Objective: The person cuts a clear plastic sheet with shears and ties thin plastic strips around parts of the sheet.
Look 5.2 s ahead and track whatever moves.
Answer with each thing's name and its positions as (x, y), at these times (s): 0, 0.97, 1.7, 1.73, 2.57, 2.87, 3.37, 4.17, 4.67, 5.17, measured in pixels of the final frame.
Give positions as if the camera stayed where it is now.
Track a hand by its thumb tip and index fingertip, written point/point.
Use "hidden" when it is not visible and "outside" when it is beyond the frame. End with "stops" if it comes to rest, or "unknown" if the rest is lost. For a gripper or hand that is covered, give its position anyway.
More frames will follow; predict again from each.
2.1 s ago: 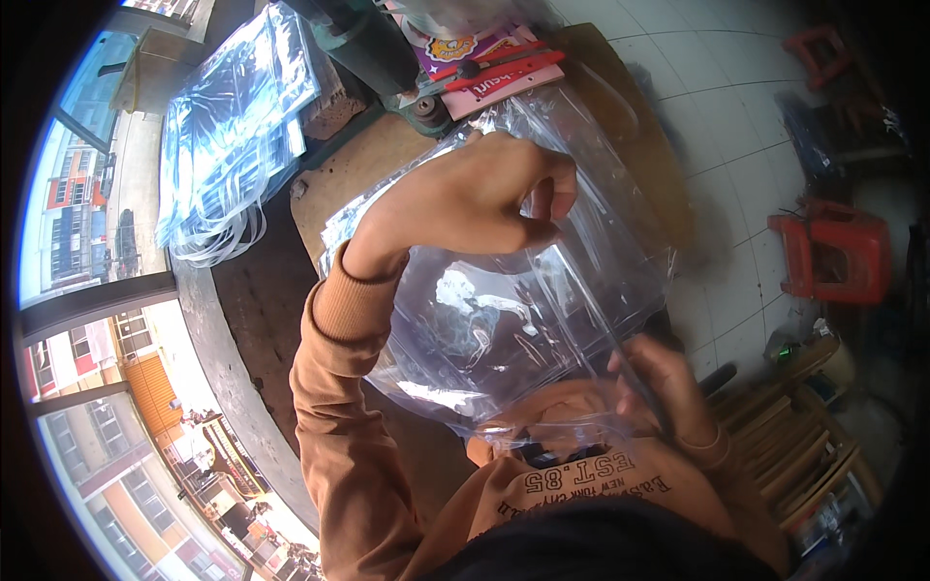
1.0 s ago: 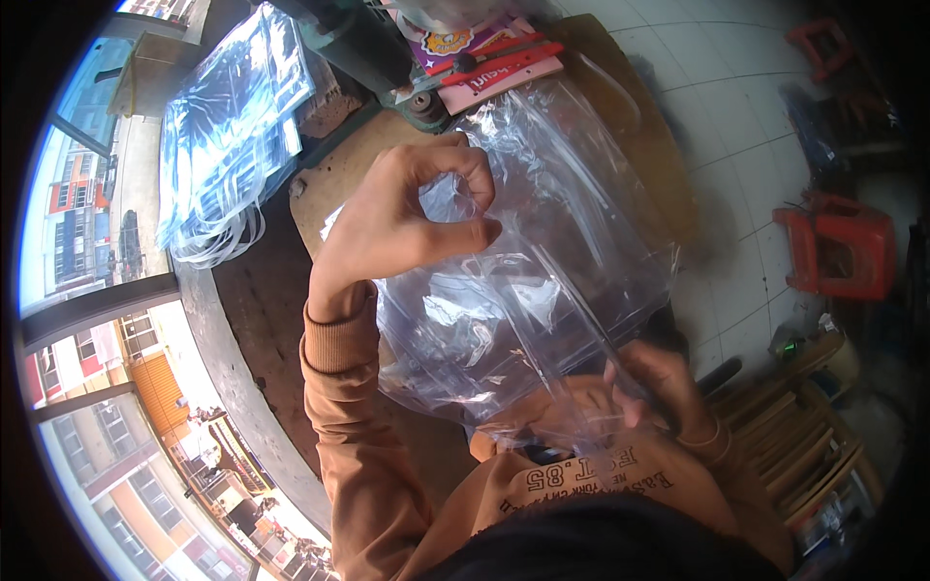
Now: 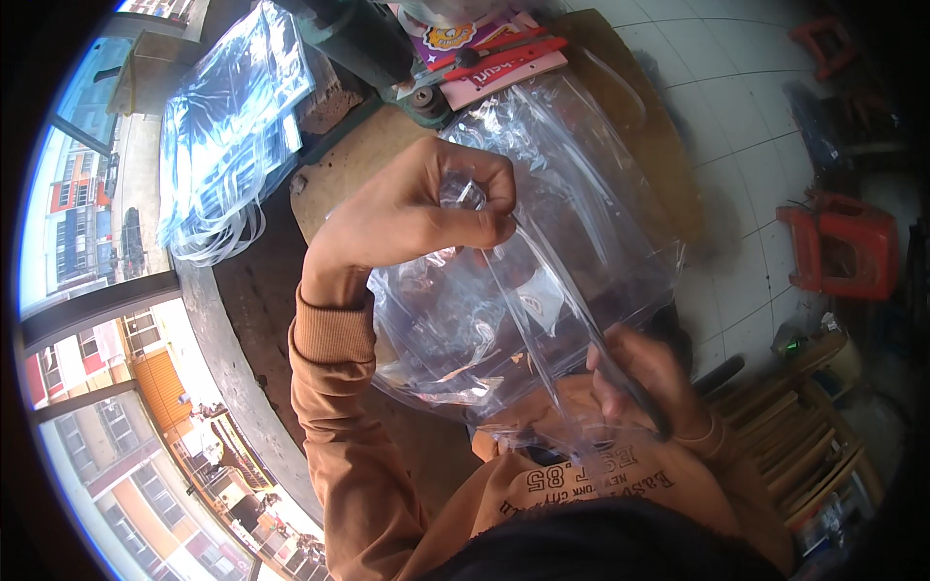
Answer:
black-handled metal shears: (597, 340) (593, 336) (587, 326) (588, 326) (658, 145) (683, 176) stops
clear plastic sheet: (480, 320) (477, 318) (483, 317) (483, 317) (507, 310) (502, 315) (456, 269) (453, 273) (461, 272) (452, 274)
left hand: (504, 236)/(476, 230) (492, 240)/(467, 208) (503, 251)/(479, 195) (504, 251)/(479, 195) (505, 256)/(511, 153) (519, 249)/(521, 147) (554, 339)/(567, 336) (561, 375)/(558, 378) (579, 402)/(568, 409) (541, 310)/(560, 306)
right hand: (596, 414)/(590, 368) (610, 425)/(589, 362) (609, 421)/(583, 353) (606, 420)/(585, 350) (657, 208)/(660, 159) (588, 298)/(582, 275) (592, 296)/(588, 272) (581, 298)/(573, 287) (591, 177)/(590, 165) (778, 176)/(787, 183)

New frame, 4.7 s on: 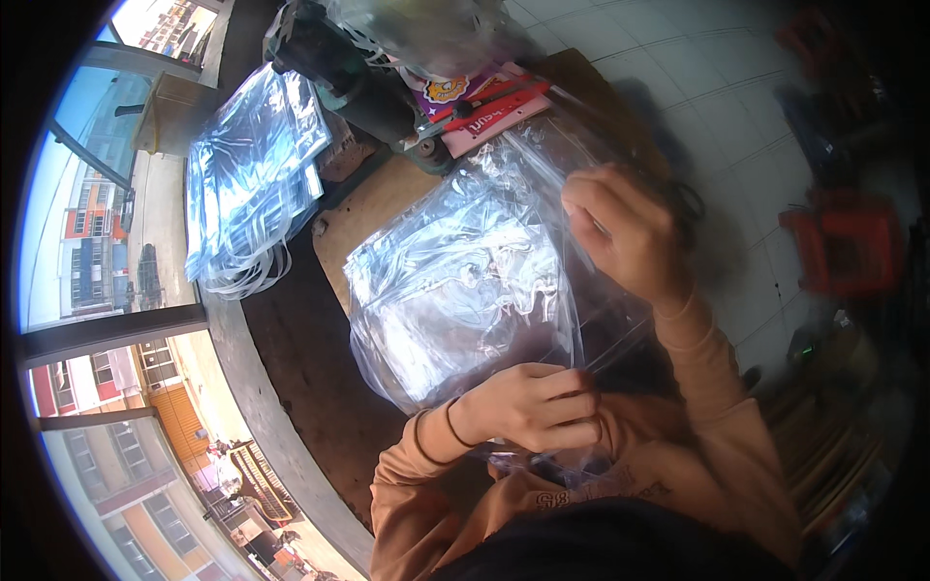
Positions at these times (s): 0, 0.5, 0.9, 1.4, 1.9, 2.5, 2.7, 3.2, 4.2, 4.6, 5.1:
black-handled metal shears: (679, 200) (679, 200) (679, 200) (679, 200) (679, 200) (663, 193) (664, 194) (696, 326) (639, 355) stops
clear plastic sheet: (468, 298) (461, 302) (483, 334) (488, 330) (486, 311) (479, 319) stops
left hand: (583, 413)/(573, 419) (542, 330)/(559, 325) (563, 292)/(561, 277) (563, 280)/(561, 260) (616, 366)/(617, 328) (608, 370)/(613, 343) (609, 368)/(617, 346) (608, 359)/(621, 346) (608, 380)/(627, 344) (610, 377)/(628, 346) (612, 385)/(627, 357)
right hand: (575, 207)/(572, 197) (758, 180)/(768, 185) (629, 351)/(625, 333) (630, 340)/(633, 336) (639, 352)/(642, 347) (674, 221)/(682, 185) (678, 224)/(680, 181) (715, 393)/(685, 357) (655, 411)/(648, 395) (662, 417)/(650, 395) (650, 430)/(648, 395)

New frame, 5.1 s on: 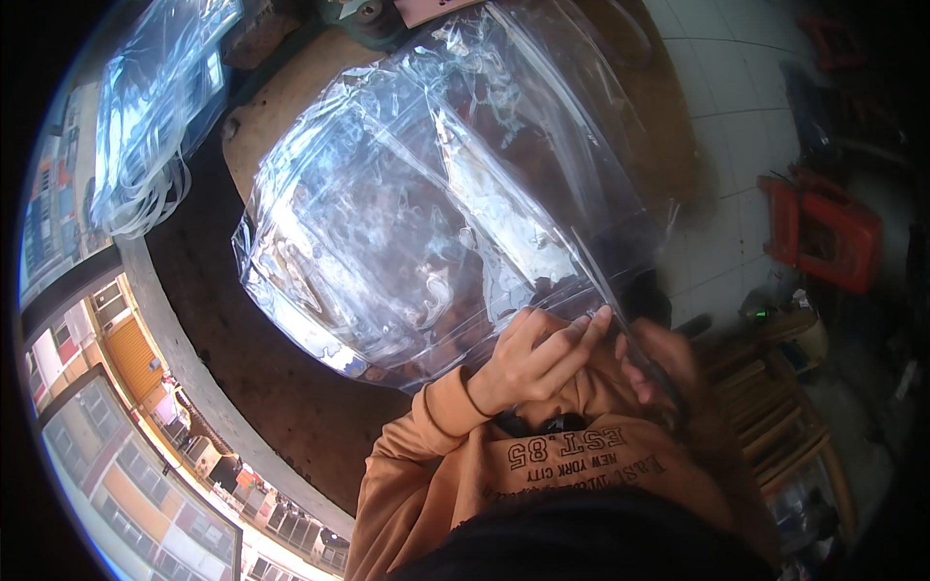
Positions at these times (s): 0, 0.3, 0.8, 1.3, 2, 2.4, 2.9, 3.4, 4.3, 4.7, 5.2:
black-handled metal shears: (620, 321) (618, 323) (619, 329) (623, 317) (668, 129) stops
clear plastic sheet: (414, 238) (415, 238) (414, 240) (416, 241) (405, 245) (407, 247) (417, 251) (428, 246) stops
left hand: (579, 336)/(605, 312) (575, 339)/(598, 311) (576, 332)/(584, 292) (569, 335)/(583, 297) (547, 342)/(552, 317) (556, 359)/(562, 333) (574, 384)/(583, 387) (582, 396)/(589, 380) (581, 388)/(592, 386) (582, 401)/(593, 404) (557, 424)/(571, 430)
right hand: (621, 402)/(620, 354) (612, 402)/(618, 354) (613, 400)/(612, 356) (618, 373)/(629, 317) (687, 173)/(682, 138) (585, 355)/(583, 333) (679, 169)/(685, 169) (629, 348)/(643, 333) (613, 370)/(609, 363) (619, 278)/(619, 279) (616, 294)/(633, 285)

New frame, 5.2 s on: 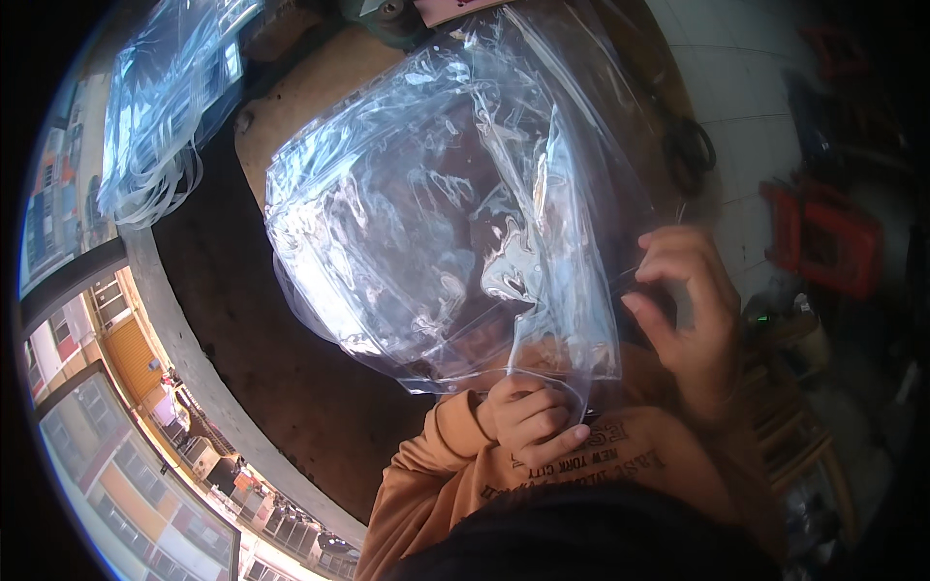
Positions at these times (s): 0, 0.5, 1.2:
left hand: (570, 422)/(585, 427) (584, 424)/(575, 427) (553, 328)/(559, 334)
right hand: (633, 290)/(651, 279) (582, 380)/(601, 333) (561, 373)/(582, 317)

